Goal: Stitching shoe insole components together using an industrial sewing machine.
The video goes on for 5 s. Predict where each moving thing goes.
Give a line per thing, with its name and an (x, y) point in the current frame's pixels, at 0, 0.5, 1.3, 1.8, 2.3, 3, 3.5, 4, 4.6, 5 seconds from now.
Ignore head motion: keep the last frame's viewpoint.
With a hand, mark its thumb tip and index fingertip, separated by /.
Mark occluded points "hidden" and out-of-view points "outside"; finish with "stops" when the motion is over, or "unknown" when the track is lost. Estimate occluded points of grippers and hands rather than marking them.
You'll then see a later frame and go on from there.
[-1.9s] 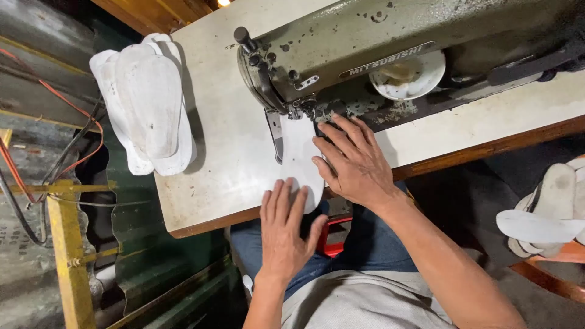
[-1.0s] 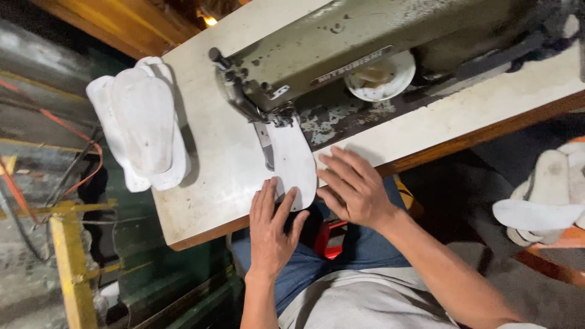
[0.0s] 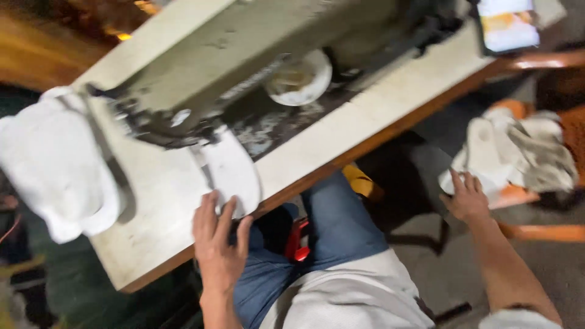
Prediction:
white fabric insole: (230, 171) (210, 178) (192, 182) (182, 178) (181, 168) (179, 157) (179, 156) (178, 157) (177, 155) (173, 153)
white fabric insole: (478, 181) (481, 182) (482, 161) (297, 212) (262, 195) (255, 191) (254, 195) (253, 192) (244, 214) (232, 218)
left hand: (250, 220)/(234, 201) (243, 218)/(228, 199) (233, 213)/(216, 195) (225, 209)/(211, 193) (227, 201)/(212, 186) (226, 193)/(204, 173) (222, 192)/(205, 173) (222, 194)/(215, 175) stops
right hand: (441, 194)/(452, 169) (446, 191)/(452, 177) (526, 159)/(525, 181) (322, 185)/(319, 168) (269, 150)/(274, 141) (272, 155)/(258, 139) (270, 158)/(255, 148) (282, 157)/(257, 144) (256, 183)/(242, 180) (243, 188)/(234, 184)

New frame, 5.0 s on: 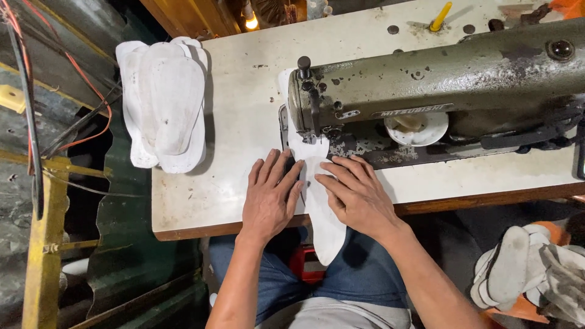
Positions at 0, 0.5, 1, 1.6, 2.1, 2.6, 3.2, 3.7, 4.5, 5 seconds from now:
white fabric insole: (303, 133) (303, 128) (304, 127) (301, 119) (298, 106) (308, 56) stops
white fabric insole: (324, 209) (322, 209) (322, 207) (319, 202) (316, 197) (315, 193) (310, 186) (313, 186) (312, 180) (312, 175)
left hand: (303, 182)/(303, 163) (307, 185)/(307, 165) (310, 187)/(307, 164) (311, 185)/(303, 158) (311, 180)/(302, 154) (303, 184)/(294, 159) (334, 246)/(325, 234) (303, 176)/(296, 156) (304, 170)/(292, 149) (306, 172)/(293, 149)
right hand: (328, 189)/(320, 181) (325, 186)/(315, 177) (320, 186)/(316, 173) (320, 184)/(317, 168) (318, 183)/(314, 163) (320, 184)/(319, 166) (320, 187)/(320, 162) (317, 187)/(322, 164) (313, 233)/(312, 167) (308, 219)/(317, 161)

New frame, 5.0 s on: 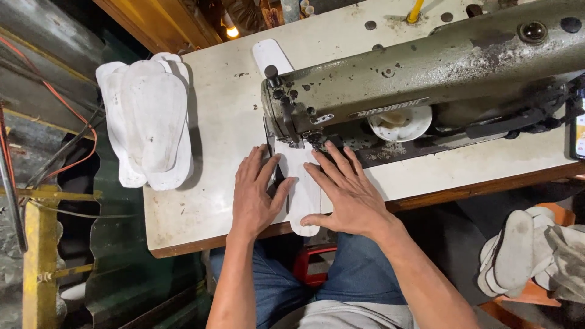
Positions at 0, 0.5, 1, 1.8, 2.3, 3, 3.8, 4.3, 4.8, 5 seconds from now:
white fabric insole: (272, 60) (272, 60) (228, 102) (246, 129) (204, 126) (161, 129) stops
white fabric insole: (300, 181) (301, 177) (301, 172) (298, 171) (300, 168) (301, 161) (301, 155) (299, 153) stops
left hand: (294, 179)/(279, 157) (262, 153)/(263, 139) (246, 144)/(244, 130) (244, 169)/(227, 148) (204, 163)/(198, 150) (269, 147)/(278, 129) (279, 144)/(278, 126) (283, 146)/(279, 128) (278, 148)/(279, 130) (269, 148)/(278, 131)
right hand: (299, 226)/(304, 167) (298, 213)/(309, 163) (299, 209)/(308, 166) (302, 201)/(310, 166) (300, 206)/(310, 166) (302, 197)/(310, 167) (305, 191)/(316, 165) (306, 193)/(312, 176) (303, 205)/(301, 180) (300, 209)/(298, 178)

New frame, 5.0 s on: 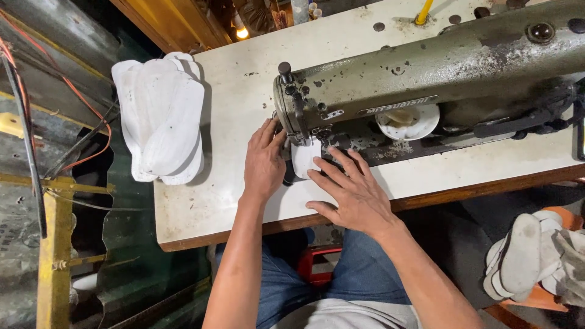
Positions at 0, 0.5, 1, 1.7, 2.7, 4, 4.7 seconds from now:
white fabric insole: (305, 148) (304, 146) (302, 147) (302, 145) (280, 130) (279, 175) (303, 186)
left hand: (278, 145)/(287, 129) (275, 149)/(290, 132) (277, 148)/(291, 133) (278, 147)/(291, 140) (271, 155)/(275, 132) (287, 208)/(282, 188) (312, 238)/(307, 213)
right hand: (308, 204)/(306, 175) (308, 199)/(313, 173) (307, 202)/(311, 170) (305, 202)/(312, 163) (312, 194)/(321, 164) (318, 189)/(327, 163) (317, 188)/(328, 163)

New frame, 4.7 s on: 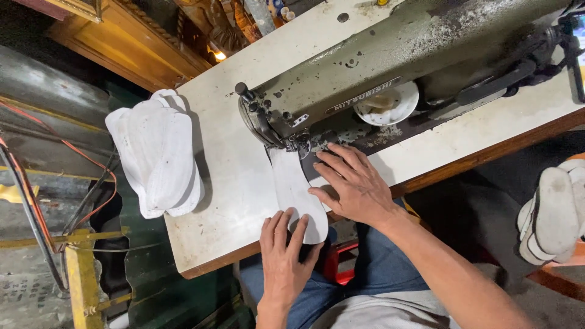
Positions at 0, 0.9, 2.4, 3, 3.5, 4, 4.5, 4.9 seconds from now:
white fabric insole: (297, 192) (302, 185) (295, 176) (293, 172) (291, 169) (288, 164) (286, 161) (284, 159)
left hand: (318, 241)/(306, 218) (305, 197)/(290, 177) (293, 190)/(278, 174) (292, 189)/(275, 173) (292, 189)/(275, 173) (288, 188)/(274, 173) stops
right hand: (311, 191)/(316, 165) (322, 184)/(316, 172) (321, 184)/(317, 177) (322, 183)/(318, 175) (323, 183)/(316, 174) (318, 189)/(312, 177) (317, 190)/(311, 176) (313, 183)/(307, 171)

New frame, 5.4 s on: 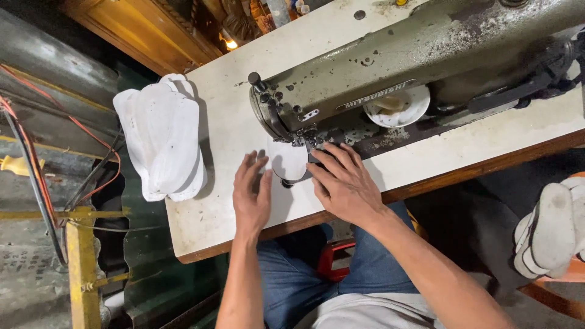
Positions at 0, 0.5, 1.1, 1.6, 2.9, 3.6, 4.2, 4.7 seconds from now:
white fabric insole: (287, 154) (288, 151) (291, 152) (291, 157) (270, 148) (263, 160) (274, 178) (284, 182)
left hand: (270, 171)/(268, 158) (272, 146)/(275, 122) (281, 145)/(279, 126) (281, 146)/(273, 134) (280, 160)/(270, 147) (289, 184)/(273, 169) (296, 204)/(276, 186) (295, 226)/(279, 210)
right hand: (315, 179)/(309, 168) (314, 178)/(308, 166) (313, 178)/(306, 164) (315, 184)/(306, 163) (320, 181)/(312, 162) (316, 180)/(312, 156) (320, 176)/(315, 161) (319, 176)/(312, 161)

